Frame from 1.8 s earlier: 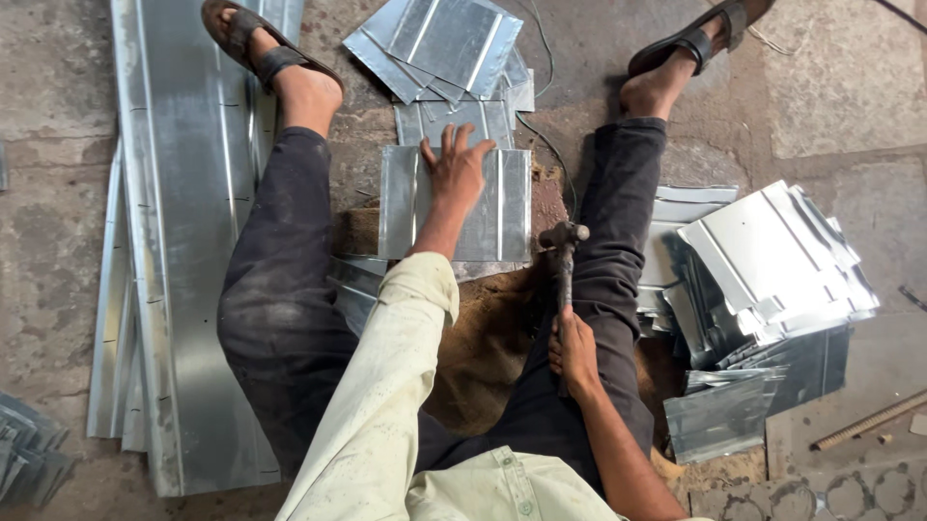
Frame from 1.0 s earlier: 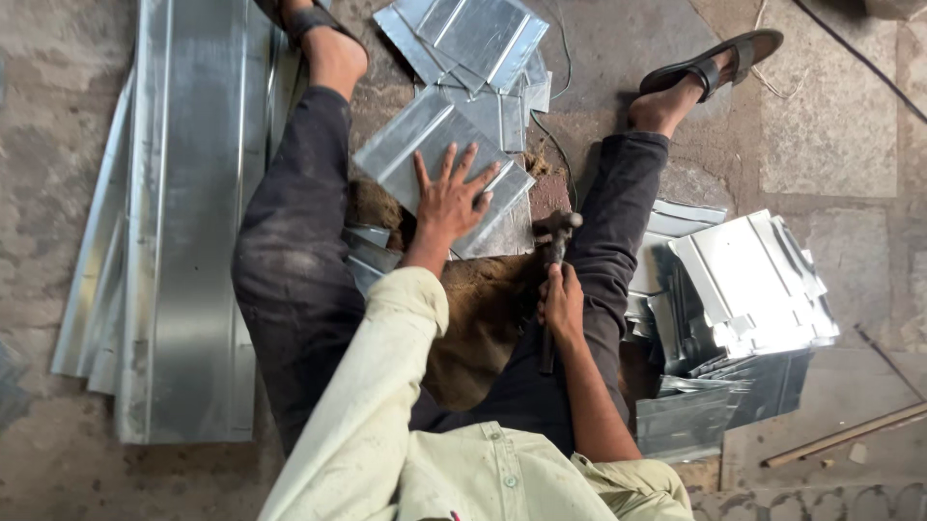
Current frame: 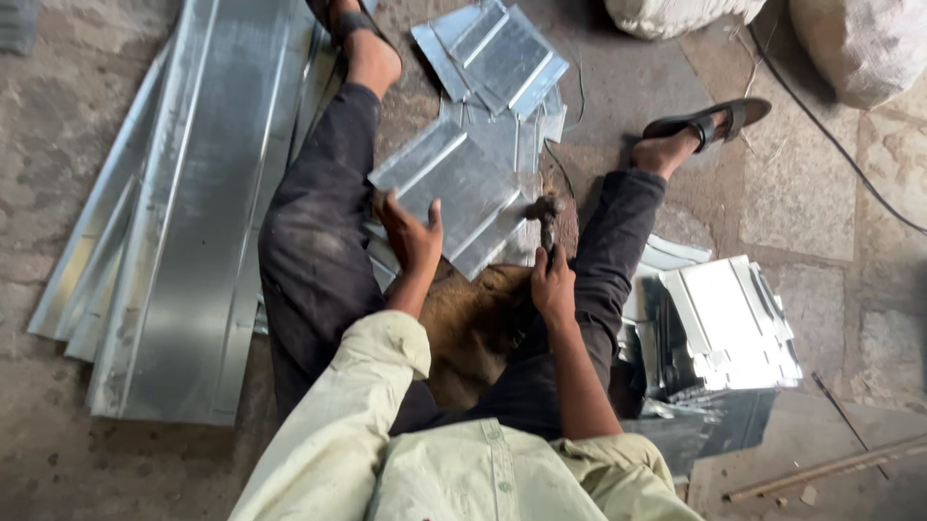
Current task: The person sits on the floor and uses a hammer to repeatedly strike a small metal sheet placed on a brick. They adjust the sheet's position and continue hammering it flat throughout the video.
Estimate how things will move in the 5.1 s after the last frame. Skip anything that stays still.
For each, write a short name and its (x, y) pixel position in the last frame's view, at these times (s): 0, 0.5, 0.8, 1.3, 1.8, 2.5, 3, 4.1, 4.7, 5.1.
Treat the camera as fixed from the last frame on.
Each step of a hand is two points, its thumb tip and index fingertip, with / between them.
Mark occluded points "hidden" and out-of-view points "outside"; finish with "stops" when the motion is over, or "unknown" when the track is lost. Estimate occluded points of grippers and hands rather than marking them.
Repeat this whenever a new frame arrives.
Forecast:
ball-peen hammer: (549, 243) (533, 275) (525, 268) (569, 242) (570, 242) (541, 238) (543, 249) (533, 233) (523, 247) (504, 249)
small ribbed metal sheet: (449, 195) (463, 181) (461, 179) (464, 173) (465, 168) (463, 163) (469, 162) (480, 143) (484, 156) (484, 154)
left hand: (443, 198)/(394, 182) (445, 190)/(408, 190) (447, 175)/(406, 165) (443, 163)/(403, 152) (444, 169)/(408, 157) (446, 160)/(406, 149) (450, 168)/(412, 160) (457, 150)/(418, 138) stops
right hand: (541, 249)/(550, 244) (526, 289)/(535, 287) (524, 281)/(528, 285) (568, 248)/(570, 251) (550, 252)/(558, 244) (543, 252)/(553, 244) (531, 263)/(538, 257) (525, 254)/(526, 265) (526, 262)/(527, 269) (507, 267)/(515, 273)

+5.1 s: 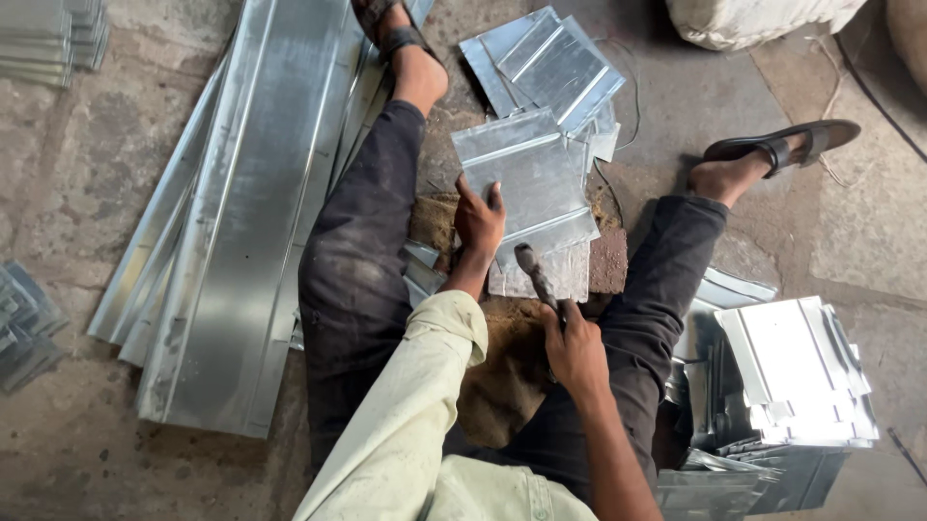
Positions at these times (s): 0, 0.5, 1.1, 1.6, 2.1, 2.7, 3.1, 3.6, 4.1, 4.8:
ball-peen hammer: (542, 287) (564, 294) (577, 324) (579, 321) (575, 311) (569, 310) (570, 311) (579, 304) stops
small ribbed metal sheet: (524, 184) (516, 194) (471, 218) (463, 229) (449, 205) (473, 178) (584, 45) stops
small ribbed metal sheet: hidden hidden hidden hidden hidden hidden hidden (418, 264) (397, 259) (427, 298)
left hand: (495, 183)/(459, 172) (491, 190)/(457, 179) (438, 222)/(426, 214) (430, 242)/(412, 234) (433, 248)/(430, 246) (479, 226)/(472, 206) (449, 194)/(443, 186) (415, 252)/(405, 237) (426, 263)/(429, 244) (502, 346)/(496, 342)
right hand: (545, 306)/(554, 312) (556, 311)/(560, 315) (559, 330)/(565, 338) (569, 328)/(572, 322) (557, 326)/(562, 309) (553, 321)/(550, 322) (553, 323)/(550, 326) (559, 317)/(558, 323) stops

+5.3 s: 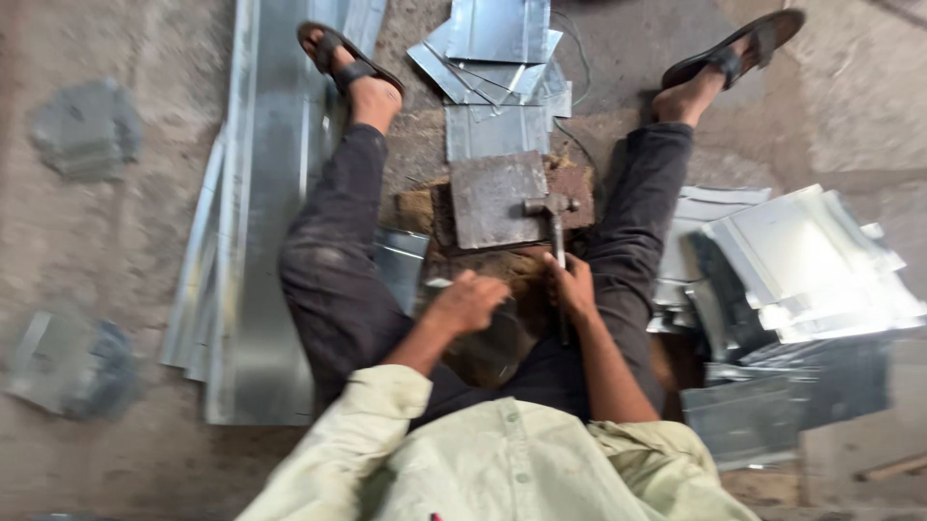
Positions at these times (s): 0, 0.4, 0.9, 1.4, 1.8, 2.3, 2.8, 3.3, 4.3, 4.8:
ball-peen hammer: (558, 246) (544, 246) (548, 248) (544, 258) (522, 258) (523, 252) (531, 241) (536, 252) (729, 239) (587, 188)
small ribbed metal sheet: (478, 330) (447, 254) (451, 217) (439, 194) (449, 187) stops
left hand: (494, 301)/(503, 293) (399, 230)/(406, 225) (401, 220)/(397, 210) (410, 195)/(377, 179) (426, 188)/(385, 161) (426, 182)/(390, 157) (421, 180)/(387, 152) (417, 183)/(387, 159) (415, 181)/(386, 167) (418, 186)/(390, 170)
right hand: (546, 254)/(548, 267) (564, 238)/(542, 265) (550, 252)/(540, 269) (535, 271)/(537, 280) (517, 277)/(530, 276) (530, 271)/(536, 282) (539, 266)/(537, 291) (544, 281)/(544, 290) (657, 262)/(623, 255) (574, 231)/(570, 260)

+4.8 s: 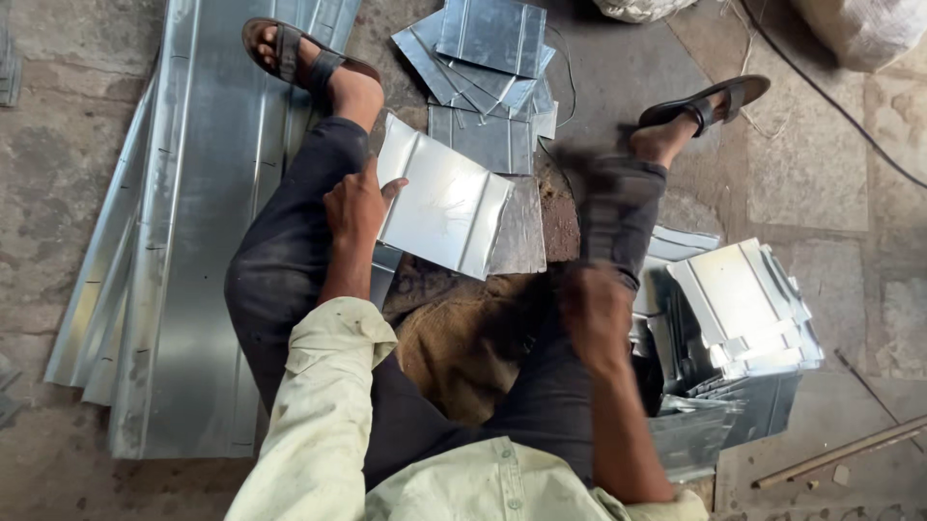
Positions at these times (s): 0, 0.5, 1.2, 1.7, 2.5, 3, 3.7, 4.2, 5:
ball-peen hammer: (605, 232) (528, 258) (576, 237) (548, 250) (596, 199) (563, 235) (616, 223) (552, 257) (700, 291)
left hand: (406, 190)/(373, 164) (407, 190)/(373, 169) (403, 192)/(370, 180) (407, 201)/(369, 189) (403, 208)/(364, 183) (406, 211)/(359, 178) (407, 209)/(364, 178) (404, 207)/(365, 186) (403, 206)/(364, 190)
right hand: (589, 276)/(575, 301) (535, 269)/(532, 275) (577, 268)/(568, 285) (557, 270)/(555, 280) (593, 244)/(576, 262) (572, 259)/(569, 277) (618, 284)/(598, 287) (557, 298)/(549, 318) (664, 351)/(626, 348)

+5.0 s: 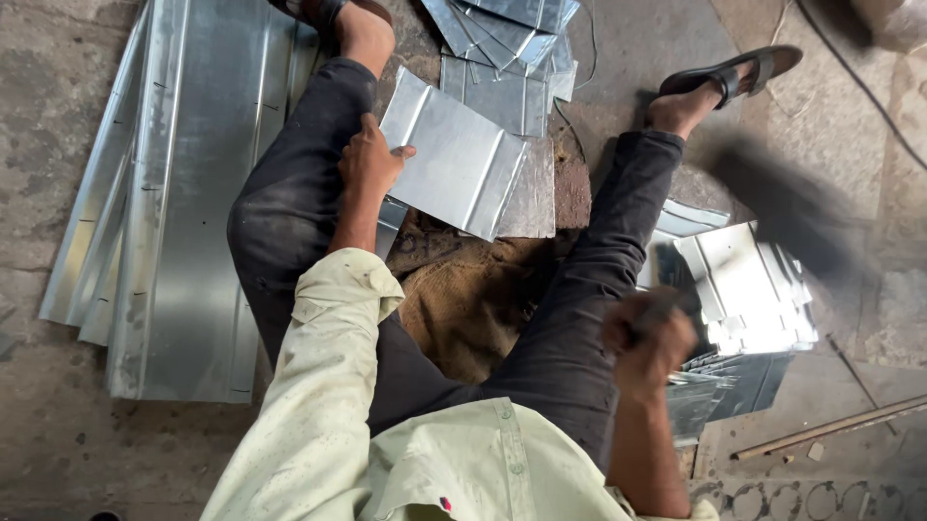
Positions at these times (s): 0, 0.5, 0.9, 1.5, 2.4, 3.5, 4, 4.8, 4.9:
ball-peen hammer: (717, 268) (611, 212) (565, 258) (532, 250) (582, 213) (561, 232) (558, 247) (574, 237) (555, 238)
small ribbed metal sheet: (449, 155) (444, 146) (439, 142) (441, 142) (441, 147) (453, 138) (453, 167) (496, 165) (485, 161)
left hand: (413, 153)/(373, 131) (406, 143)/(363, 126) (401, 141)/(359, 126) (401, 140)/(360, 124) (397, 143)/(356, 108) (407, 139)/(367, 109) (398, 132)/(381, 148) (437, 186)/(421, 189) (431, 176)/(406, 164)
right hand: (672, 324)/(632, 317) (605, 273)/(583, 289) (548, 291)/(546, 288) (543, 289)/(539, 300) (573, 255)/(550, 269) (560, 278)/(545, 296) (565, 271)/(549, 298) (573, 263)/(554, 293) (559, 265)/(541, 291)

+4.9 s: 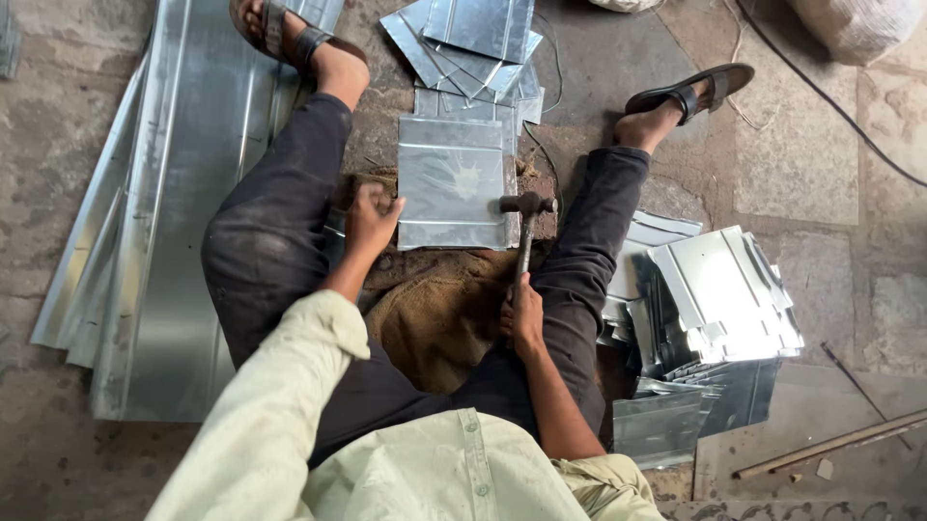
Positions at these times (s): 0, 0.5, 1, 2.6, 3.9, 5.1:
ball-peen hammer: (524, 249) (529, 244) (528, 241) (515, 256) (707, 276) (599, 217)
small ribbed metal sheet: (453, 184) (419, 166) (428, 169) (415, 165) (418, 177) (416, 186)
left hand: (403, 201)/(381, 192) (391, 192)/(377, 186) (438, 229)/(418, 232) (382, 170)/(344, 145) (388, 178)/(352, 147) (381, 180)/(347, 155)
right hand: (530, 274)/(516, 302) (531, 277)/(518, 300) (527, 270)/(517, 293) (509, 278)/(508, 283) (638, 298)/(638, 284) (590, 274)/(566, 284)

